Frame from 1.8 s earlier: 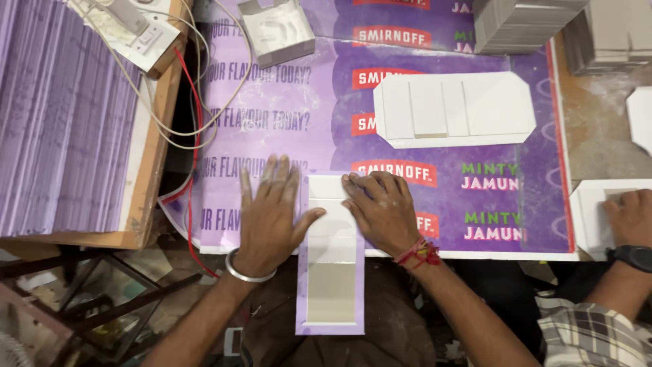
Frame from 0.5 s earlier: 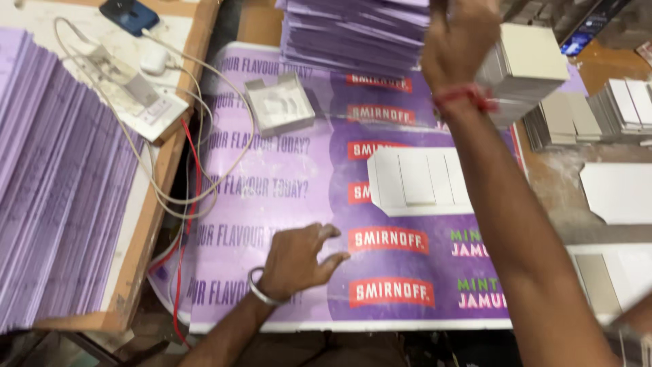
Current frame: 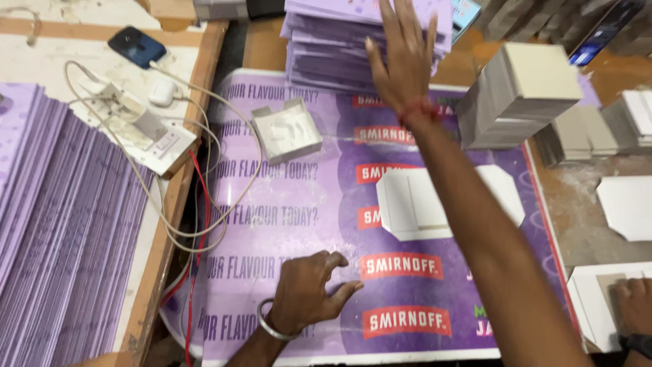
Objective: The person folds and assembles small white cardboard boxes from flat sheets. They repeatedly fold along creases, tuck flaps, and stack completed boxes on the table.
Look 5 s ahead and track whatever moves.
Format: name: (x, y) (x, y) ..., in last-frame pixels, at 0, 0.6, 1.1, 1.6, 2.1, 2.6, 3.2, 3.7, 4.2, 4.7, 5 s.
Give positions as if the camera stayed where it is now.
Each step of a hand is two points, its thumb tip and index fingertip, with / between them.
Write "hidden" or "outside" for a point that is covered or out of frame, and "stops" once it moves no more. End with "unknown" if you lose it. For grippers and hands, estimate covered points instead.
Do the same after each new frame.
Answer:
white cardboard box cover with purple edges: (440, 202) (433, 243) (386, 338) (357, 323) (362, 317) (362, 316) (364, 319) (382, 314) (350, 296) (345, 305) (337, 304)
left hand: (362, 291)/(343, 270) (355, 290)/(344, 276) (355, 356)/(336, 320) (321, 323)/(322, 302) (310, 299)/(311, 295) (422, 356)/(379, 294) (371, 358)/(339, 311) outside/(342, 349) (324, 290)/(325, 281) (359, 332)/(311, 286) (414, 338)/(369, 280)
right hand: (367, 46)/(382, 5) (413, 279)/(444, 233) outside (395, 354)/(390, 290) (398, 314)/(402, 291) (404, 306)/(401, 295) (378, 339)/(377, 289) (442, 343)/(452, 295) (393, 300)/(379, 264) (395, 291)/(380, 272) (398, 300)/(388, 276)

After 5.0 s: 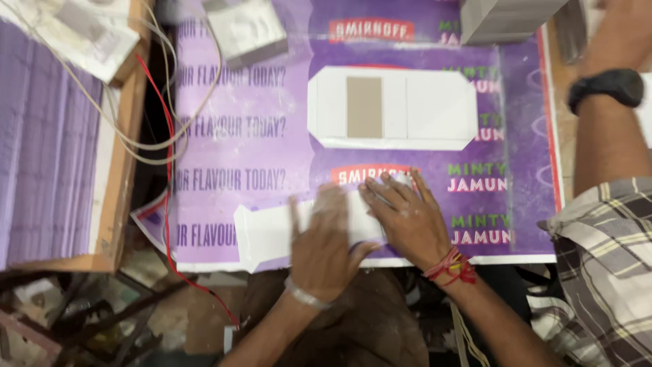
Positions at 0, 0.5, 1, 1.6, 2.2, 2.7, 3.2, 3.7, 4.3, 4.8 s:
white cardboard box cover with purple edges: (324, 224) (338, 238) (340, 261) (336, 251) (336, 255) (337, 262) (331, 256) (332, 267) (332, 272) (326, 264)
left hand: (382, 245)/(341, 192) (325, 291)/(314, 275) (288, 221)/(260, 179) (280, 200)/(265, 168) (277, 199)/(266, 166) (289, 213)/(241, 185) (289, 215)/(275, 192) (293, 214)/(280, 197) (284, 268)/(268, 255) (303, 305)/(296, 265)
right hand: (373, 213)/(363, 189) (373, 242)/(379, 206) (341, 206)/(343, 190) (332, 197)/(333, 164) (331, 198)/(331, 168) (331, 198)/(334, 186) (322, 209)/(318, 160) (322, 208)/(318, 185) (323, 204)/(319, 190) (353, 196)/(361, 166)

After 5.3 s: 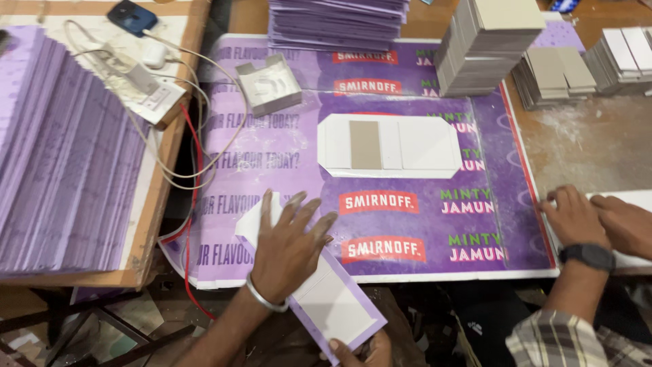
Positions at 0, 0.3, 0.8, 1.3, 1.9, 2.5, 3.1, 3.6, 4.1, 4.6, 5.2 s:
white cardboard box cover with purple edges: (314, 280) (339, 272) (326, 259) (327, 260) (326, 256) (331, 260) (347, 273) (344, 276) (354, 284) (360, 290) (358, 283)
left hand: (329, 233)/(334, 211) (323, 256)/(309, 220) (306, 225)/(302, 212) (309, 177)/(303, 176) (305, 192)/(302, 186) (311, 198)/(298, 175) (308, 234)/(301, 215) (311, 229)/(305, 222) (344, 249)/(304, 206) (355, 248)/(317, 205) (320, 211)/(301, 181)
right hand: (337, 338)/(352, 306) (536, 77)/(543, 64) (409, 166)/(416, 153) (356, 227)/(361, 204) (354, 225)/(366, 190) (356, 229)/(364, 190) (347, 234)/(346, 203) (346, 234)/(342, 210) (346, 222)/(348, 213) (358, 239)/(353, 221) (376, 301)/(369, 278)

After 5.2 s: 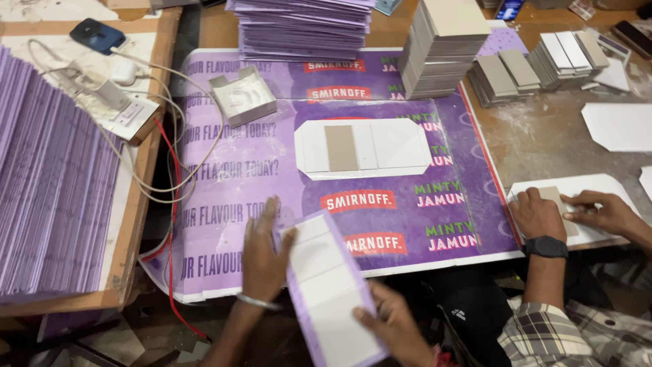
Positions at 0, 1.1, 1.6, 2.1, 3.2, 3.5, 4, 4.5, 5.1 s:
white cardboard box cover with purple edges: (334, 293) (334, 13) outside outside outside hidden hidden hidden hidden
white cardboard box cover with grey panel: (363, 148) (363, 148) (363, 148) (363, 148) (354, 247) (356, 263) (324, 254) (335, 246) (328, 248)
left hand: (293, 227)/(273, 200) (290, 204)/(282, 201) (299, 208)/(281, 190) (302, 211)/(283, 188) (284, 195)/(267, 180) (310, 232)/(293, 224) (284, 258)/(286, 236) (274, 238)/(274, 224) (348, 250)/(314, 215)
right hand: (353, 312)/(345, 290) (356, 5)/(360, 17) outside (278, 0)/outside (330, 307)/(336, 231) (337, 307)/(347, 258) (331, 266)/(334, 200) (348, 228)/(349, 205) (347, 222)/(339, 211)

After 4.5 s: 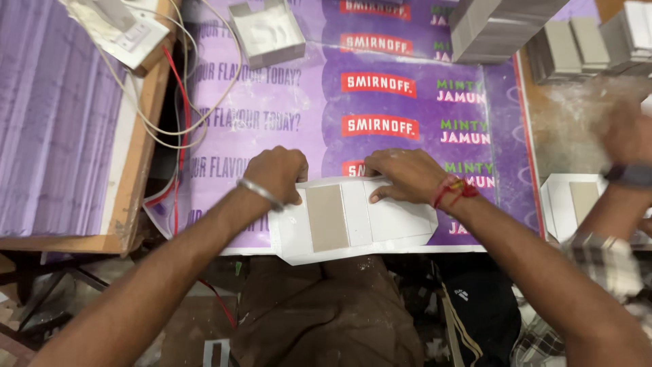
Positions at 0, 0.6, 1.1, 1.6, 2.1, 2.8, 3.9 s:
white cardboard box cover with grey panel: (354, 216) (347, 215) (349, 219) (352, 238) (341, 253) (335, 229) (336, 234)
left hand: (294, 201)/(295, 186) (373, 225)/(341, 183) (398, 234)/(351, 181) (315, 298)/(304, 285) (342, 278)/(326, 259) (295, 222)/(292, 203) (283, 224)/(278, 202)
right hand: (373, 201)/(377, 176) (374, 195)/(367, 182) (373, 206)/(372, 185) (370, 225)/(376, 202) (376, 258)/(383, 240) (354, 226)/(346, 189) (398, 218)/(410, 195)

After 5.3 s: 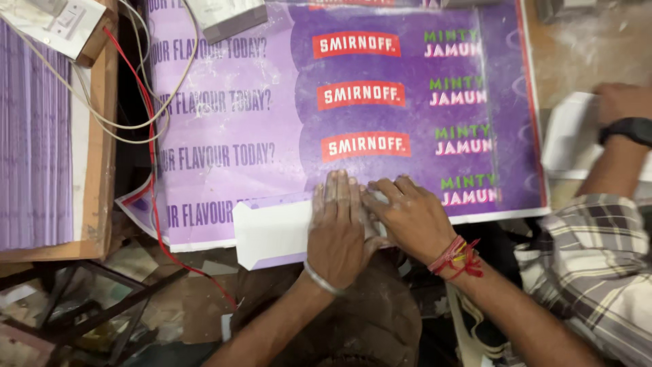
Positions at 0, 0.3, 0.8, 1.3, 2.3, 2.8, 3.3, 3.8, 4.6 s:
white cardboard box cover with grey panel: (326, 227) (333, 226) (337, 234) (337, 223) (324, 224) (322, 227) (330, 236) (327, 244) (332, 252)
left hand: (384, 240)/(347, 196) (334, 244)/(275, 199) (324, 249)/(275, 204) (306, 247)/(253, 214) (279, 183)/(255, 127) (267, 179)/(275, 130) (296, 180)/(257, 146) (291, 194)/(281, 167) (299, 258)/(282, 239)
right hand: (383, 215)/(364, 193) (377, 221)/(363, 199) (357, 238)/(361, 195) (349, 233)/(353, 213) (326, 167)/(328, 136) (324, 170)/(328, 141) (333, 172)/(338, 125) (330, 183)/(326, 164) (331, 174)/(331, 165)

